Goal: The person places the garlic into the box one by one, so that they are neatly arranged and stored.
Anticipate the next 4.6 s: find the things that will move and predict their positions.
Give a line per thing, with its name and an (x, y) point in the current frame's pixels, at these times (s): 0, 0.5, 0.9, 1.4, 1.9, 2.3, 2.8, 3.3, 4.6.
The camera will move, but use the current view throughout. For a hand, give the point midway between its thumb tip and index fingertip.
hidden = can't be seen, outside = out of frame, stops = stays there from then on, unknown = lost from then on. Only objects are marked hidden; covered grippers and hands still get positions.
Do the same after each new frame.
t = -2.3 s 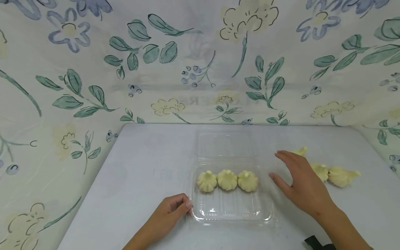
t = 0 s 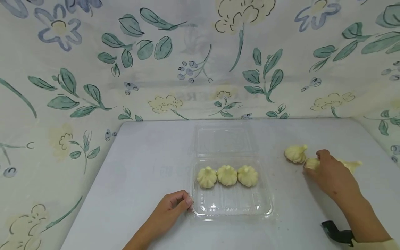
garlic bulb: (313, 165) (313, 167) (312, 168) (313, 168) (312, 168) (312, 168) (311, 167) (311, 169) (293, 165)
right hand: (310, 163) (310, 165) (310, 167) (310, 168) (310, 168) (310, 169) (310, 169) (309, 169) (287, 165)

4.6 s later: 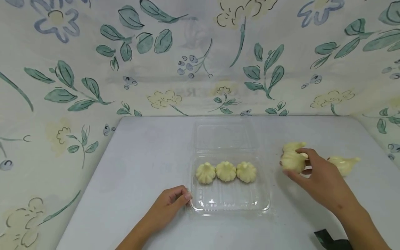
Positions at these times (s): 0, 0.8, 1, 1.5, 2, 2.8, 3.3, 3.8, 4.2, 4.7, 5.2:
garlic bulb: (292, 162) (269, 166) (263, 168) (247, 175) (241, 178) (226, 183) (208, 195) (205, 196) stops
right hand: (286, 162) (261, 168) (256, 169) (241, 177) (235, 180) (220, 184) (210, 193) (209, 194) (212, 193) (234, 182) (270, 167)

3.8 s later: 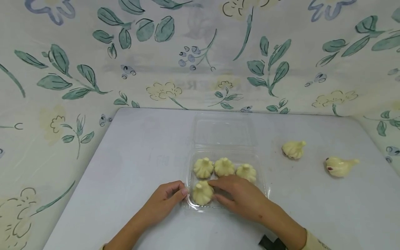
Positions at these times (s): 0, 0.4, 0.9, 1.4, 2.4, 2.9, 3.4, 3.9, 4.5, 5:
garlic bulb: (293, 149) (293, 149) (293, 149) (293, 149) (292, 149) (287, 149) (288, 153) (287, 157) (284, 156) (274, 158)
right hand: (207, 191) (210, 189) (233, 180) (271, 166) (293, 145) (285, 149) (285, 152) (284, 157) (279, 154) (268, 160)

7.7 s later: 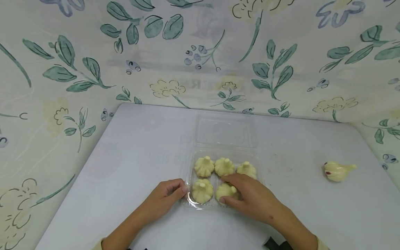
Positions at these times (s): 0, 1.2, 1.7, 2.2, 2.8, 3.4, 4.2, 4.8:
garlic bulb with red spots: (337, 172) (337, 172) (337, 172) (337, 172) (337, 172) (334, 171) (329, 176) (326, 178)
right hand: (216, 189) (220, 186) (240, 177) (270, 173) (324, 166) (326, 172) (334, 169) (325, 175)

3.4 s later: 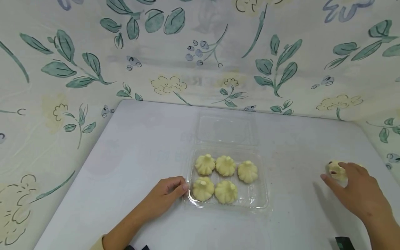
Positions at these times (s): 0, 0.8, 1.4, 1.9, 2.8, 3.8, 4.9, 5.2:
garlic bulb with red spots: (338, 171) (333, 175) (330, 177) (323, 178) (284, 173) (243, 187) (248, 188) (249, 192)
right hand: (329, 171) (337, 169) (328, 175) (320, 175) (275, 171) (236, 188) (239, 187) (239, 191)

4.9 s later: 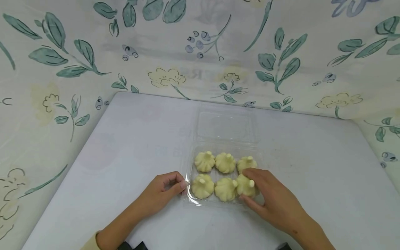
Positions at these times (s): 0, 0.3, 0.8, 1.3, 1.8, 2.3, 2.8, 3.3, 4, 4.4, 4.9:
clear plastic clamshell box: (226, 164) (226, 164) (226, 164) (226, 164) (226, 164) (226, 164) (226, 164) (227, 164) (227, 164) (229, 165) (229, 172)
left hand: (181, 188) (181, 188) (181, 188) (181, 185) (171, 171) (172, 160) (188, 138) (190, 137) (191, 136) (191, 137) (189, 144)
right hand: (238, 185) (238, 189) (237, 189) (248, 182) (278, 179) (277, 171) (266, 149) (260, 143) (260, 142) (266, 144) (271, 150)

